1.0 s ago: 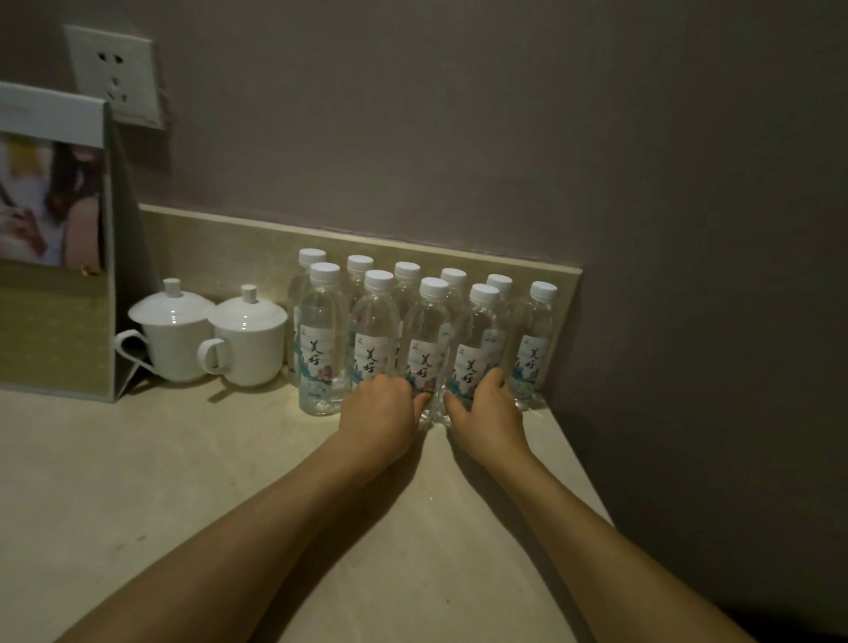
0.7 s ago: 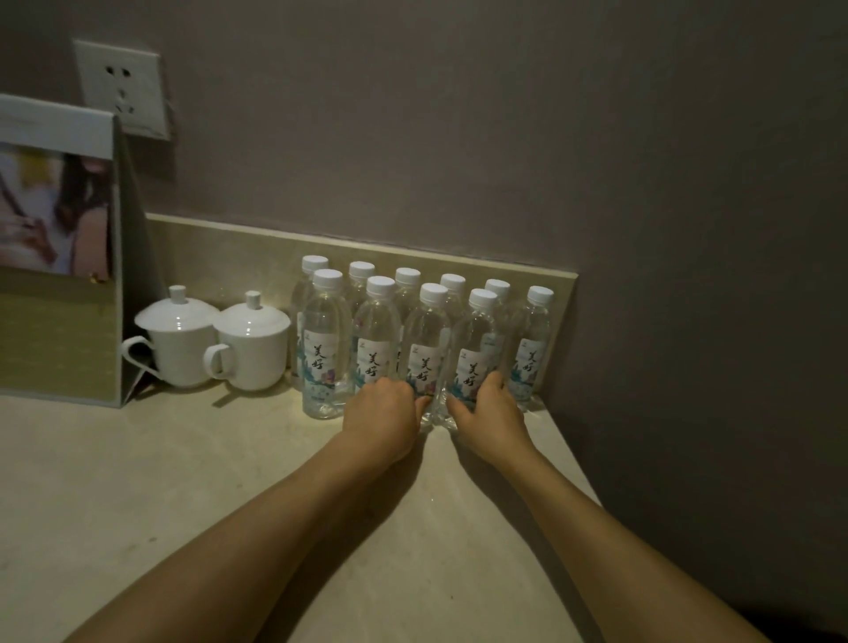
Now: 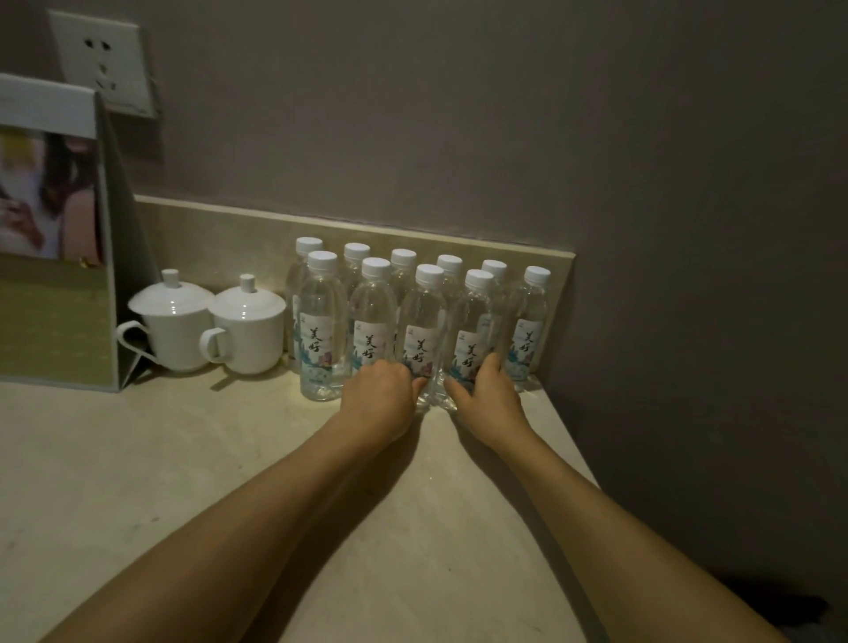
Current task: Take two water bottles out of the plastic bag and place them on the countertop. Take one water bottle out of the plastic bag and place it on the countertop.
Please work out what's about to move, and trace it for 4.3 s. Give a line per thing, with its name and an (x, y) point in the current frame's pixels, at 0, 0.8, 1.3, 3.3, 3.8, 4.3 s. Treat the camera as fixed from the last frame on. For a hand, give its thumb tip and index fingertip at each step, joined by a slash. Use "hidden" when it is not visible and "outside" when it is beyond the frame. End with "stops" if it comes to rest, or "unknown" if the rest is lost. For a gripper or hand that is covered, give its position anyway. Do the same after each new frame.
left hand: (425, 373)/(400, 389) (432, 386)/(408, 400) (691, 435)/(662, 461) unknown
right hand: (446, 377)/(478, 359) (458, 396)/(488, 369) (749, 460)/(737, 442) outside outside outside

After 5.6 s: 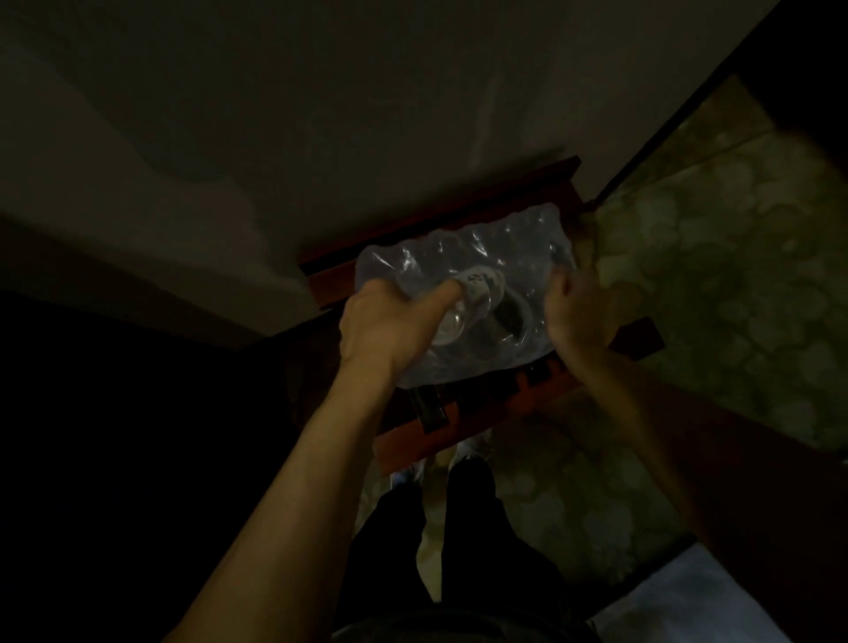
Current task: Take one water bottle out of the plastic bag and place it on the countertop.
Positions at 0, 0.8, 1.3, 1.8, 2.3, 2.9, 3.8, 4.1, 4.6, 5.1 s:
clear water bottle with white cap: (464, 300) (57, 349) hidden hidden hidden hidden hidden hidden hidden hidden
clear plastic bag: (466, 292) (443, 456) (443, 456) hidden hidden hidden hidden hidden hidden hidden
left hand: (460, 277)/(430, 314) (4, 415)/(14, 441) unknown
right hand: (565, 262)/(565, 283) outside/(110, 315) unknown

